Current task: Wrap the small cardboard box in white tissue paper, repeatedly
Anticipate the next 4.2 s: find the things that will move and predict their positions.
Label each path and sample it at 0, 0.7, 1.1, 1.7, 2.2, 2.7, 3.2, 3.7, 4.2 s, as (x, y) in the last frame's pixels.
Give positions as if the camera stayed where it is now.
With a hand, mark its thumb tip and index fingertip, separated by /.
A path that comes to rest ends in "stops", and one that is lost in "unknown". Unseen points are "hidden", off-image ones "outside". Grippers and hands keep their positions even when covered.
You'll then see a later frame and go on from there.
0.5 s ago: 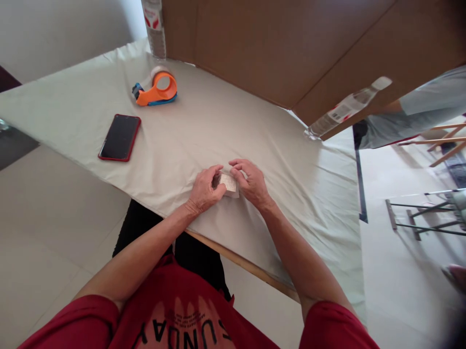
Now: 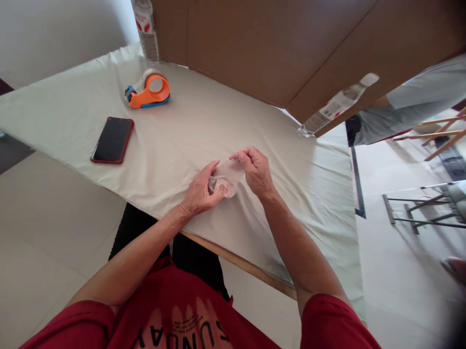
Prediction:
small cream cardboard box: (224, 187) (224, 193) (224, 193) (224, 193) (224, 193) (224, 193) (224, 193) (228, 188) (277, 188)
white tissue paper: (228, 175) (224, 181) (229, 182) (232, 177) (232, 180) (235, 176) (232, 166) (223, 179) (223, 179)
left hand: (220, 190)/(220, 162) (220, 178)/(224, 167) (211, 170)/(215, 162) (214, 173)/(208, 164) (213, 172)/(209, 173) (214, 168)/(216, 168) (207, 139)/(205, 135) (211, 197)/(225, 169) (209, 199)/(225, 177)
right hand: (238, 150)/(235, 159) (223, 175)/(232, 170) (247, 163)/(247, 171) (238, 167)/(237, 169) (245, 163)/(237, 169) (244, 158)/(239, 164) (261, 140)/(261, 147) (226, 194)/(226, 180) (281, 184)/(287, 173)

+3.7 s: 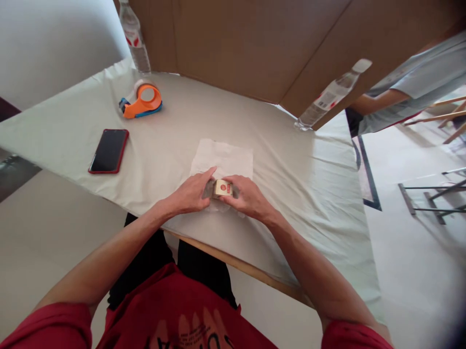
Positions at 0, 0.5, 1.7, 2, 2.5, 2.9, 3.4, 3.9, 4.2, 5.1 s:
small cream cardboard box: (223, 189) (274, 185) (272, 184) (241, 181) (222, 183) (218, 184) (218, 184) (217, 183) (218, 183) (222, 180)
left hand: (207, 199)/(219, 170) (205, 201)/(219, 178) (222, 222)/(224, 207) (222, 222)/(225, 208) (200, 204)/(204, 203) (201, 204)/(203, 205) (201, 206)/(203, 205) (195, 212)/(205, 203) (202, 207)/(209, 203) (214, 180)/(215, 181)
right hand: (221, 195)/(221, 181) (277, 181)/(282, 169) (264, 186)/(271, 171) (234, 188)/(237, 168) (221, 192)/(218, 172) (218, 194)/(214, 174) (218, 193)/(216, 176) (217, 193)/(217, 174) (217, 192)/(217, 175) (225, 186)/(224, 176)

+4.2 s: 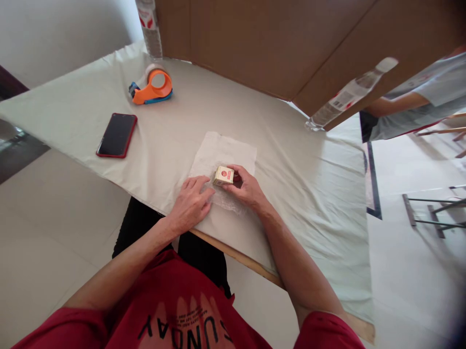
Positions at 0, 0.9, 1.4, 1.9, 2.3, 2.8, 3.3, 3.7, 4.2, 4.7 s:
white tissue paper: (223, 170) (233, 156) (231, 161) (232, 159) (229, 164) (227, 164) (239, 164) (244, 166) (248, 166) (242, 169)
left hand: (206, 198)/(213, 195) (220, 173)/(221, 174) (221, 175)/(221, 178) (220, 175)/(221, 176) (205, 170)/(205, 160) (197, 170)/(190, 163) (215, 169)/(214, 168) (217, 168)/(217, 167) (224, 177)/(228, 181) (228, 179)/(223, 187)
right hand: (222, 185)/(223, 168) (231, 179)/(231, 170) (229, 178)/(231, 180) (228, 180)/(226, 180) (223, 182)/(217, 179) (219, 182)/(216, 181) (218, 181)/(216, 181) (217, 185)/(218, 174) (236, 178)/(228, 172) (244, 184)/(253, 173)

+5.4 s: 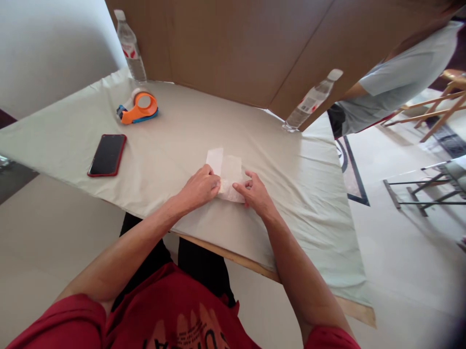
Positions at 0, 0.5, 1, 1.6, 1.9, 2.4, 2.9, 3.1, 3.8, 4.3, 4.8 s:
small cream cardboard box: (219, 187) (220, 189) (217, 188) (216, 187) (217, 187) (217, 188) (216, 186) (214, 186) (215, 178) (217, 169) (216, 177)
white tissue paper: (226, 174) (223, 175) (219, 171) (219, 171) (217, 172) (218, 170) (218, 172) (215, 176) (215, 175) (217, 163) (216, 172)
left hand: (216, 184)/(216, 188) (215, 185)/(215, 190) (212, 188)/(218, 172) (212, 184)/(218, 169) (213, 184)/(223, 179) (213, 186)/(221, 184) (212, 184)/(215, 172) (212, 182)/(208, 163) (211, 185)/(212, 170) (217, 167)/(209, 155) (217, 172)/(209, 154)
right hand: (230, 183)/(240, 170) (225, 180)/(235, 162) (219, 186)/(227, 163) (231, 178)/(231, 161) (223, 176)/(217, 162) (216, 161)/(221, 162) (218, 162)/(218, 166) (216, 172)/(214, 177) (217, 175)/(215, 172) (220, 167)/(216, 160) (217, 171)/(218, 157)

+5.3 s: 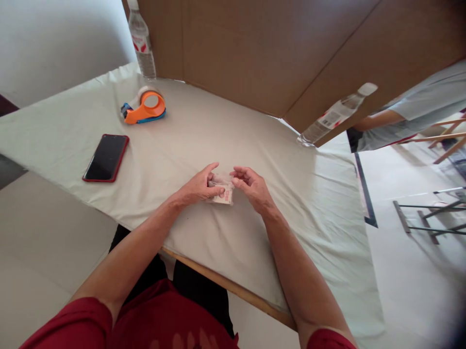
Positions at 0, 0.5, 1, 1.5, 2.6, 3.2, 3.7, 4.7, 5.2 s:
left hand: (225, 191)/(219, 164) (224, 189)/(221, 167) (220, 184)/(219, 168) (218, 185)/(221, 171) (216, 183)/(219, 171) (206, 175)/(208, 164) (198, 178)/(204, 166) (168, 244)/(170, 230) (186, 200)/(180, 181)
right hand: (231, 178)/(231, 169) (225, 175)/(225, 181) (224, 178)/(222, 183) (223, 182)/(220, 186) (225, 194)/(228, 179) (236, 188)/(239, 176) (247, 178)/(244, 170) (217, 257)/(211, 233) (296, 224)/(307, 215)

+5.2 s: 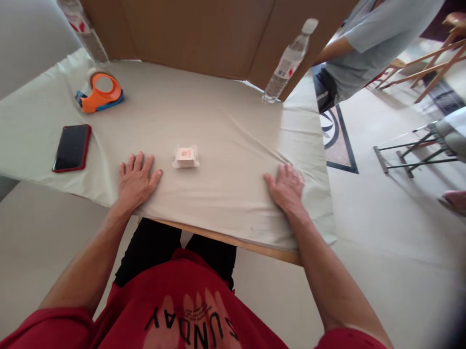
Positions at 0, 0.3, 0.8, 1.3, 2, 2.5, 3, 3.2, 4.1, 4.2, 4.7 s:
small cream cardboard box: (186, 156) (186, 156) (186, 156) (192, 149) (189, 142) (186, 141) (186, 139) (186, 139) (185, 150) (181, 159) (181, 159)
white tissue paper: (186, 156) (186, 156) (186, 156) (192, 149) (188, 141) (187, 141) (186, 139) (186, 139) (191, 140) (189, 144) (184, 141)
left hand: (159, 172)/(152, 157) (159, 172)/(152, 158) (165, 164)/(162, 151) (178, 135)/(181, 133) (183, 139)/(186, 132) (181, 138)/(185, 133) (182, 137)/(185, 132) (183, 136)/(185, 133) (184, 141)/(192, 132) (185, 138)/(191, 139) (177, 131)/(180, 134)
right hand: (265, 174)/(276, 166) (305, 196)/(320, 193) (249, 175)/(257, 155) (191, 158)/(190, 130) (201, 132)/(202, 130) unknown

